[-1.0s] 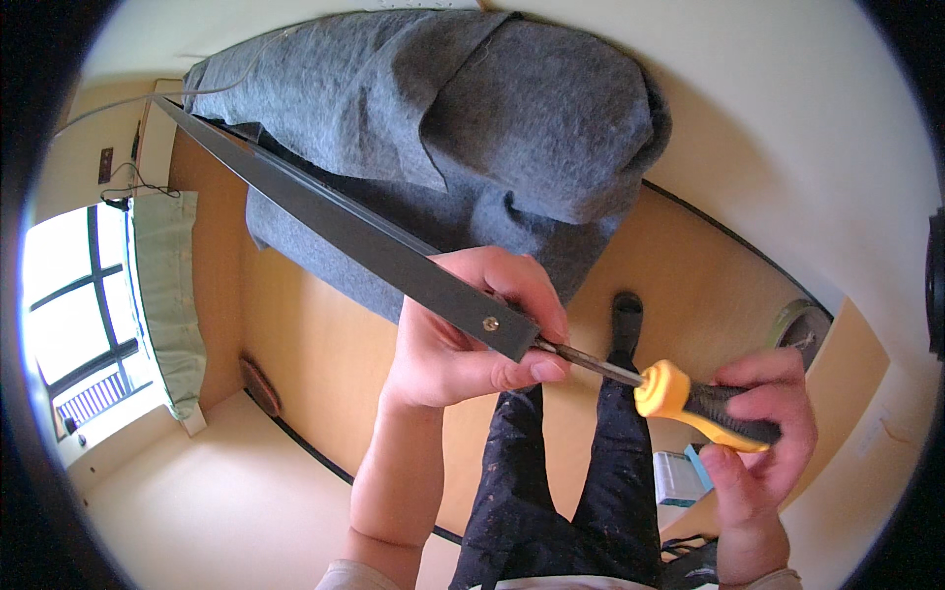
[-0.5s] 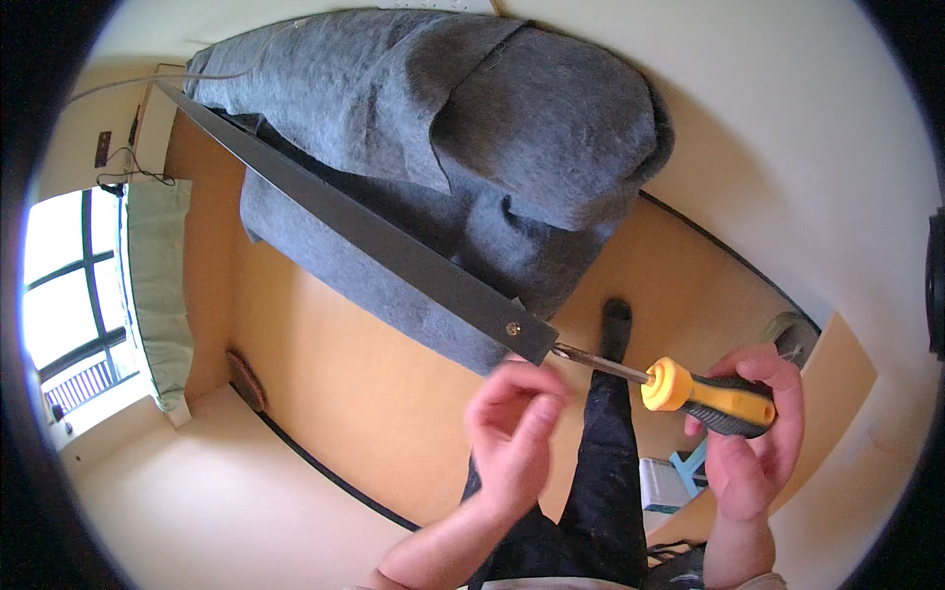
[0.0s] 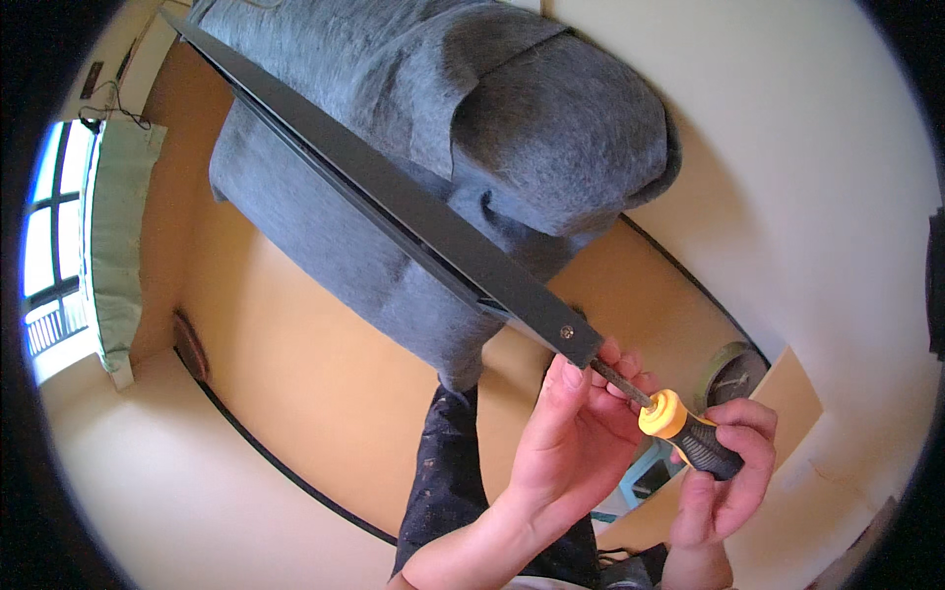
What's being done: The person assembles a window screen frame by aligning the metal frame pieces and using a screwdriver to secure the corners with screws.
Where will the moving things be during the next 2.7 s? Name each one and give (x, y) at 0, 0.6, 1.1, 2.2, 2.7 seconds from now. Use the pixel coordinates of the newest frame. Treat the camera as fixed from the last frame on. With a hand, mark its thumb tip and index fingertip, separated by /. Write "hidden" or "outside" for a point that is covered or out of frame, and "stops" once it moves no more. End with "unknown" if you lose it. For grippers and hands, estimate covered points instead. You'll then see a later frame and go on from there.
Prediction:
yellow and black screwdriver: (667, 417) (732, 425) (758, 437) (165, 407) (110, 217)
left hand: (564, 369)/(599, 335) (588, 352)/(613, 337) (614, 373)/(619, 433) (138, 414)/(133, 409) (90, 254)/(88, 256)
right hand: (690, 480)/(720, 423) (736, 486)/(768, 433) (760, 488)/(745, 433) (168, 428)/(171, 411) (106, 231)/(110, 225)

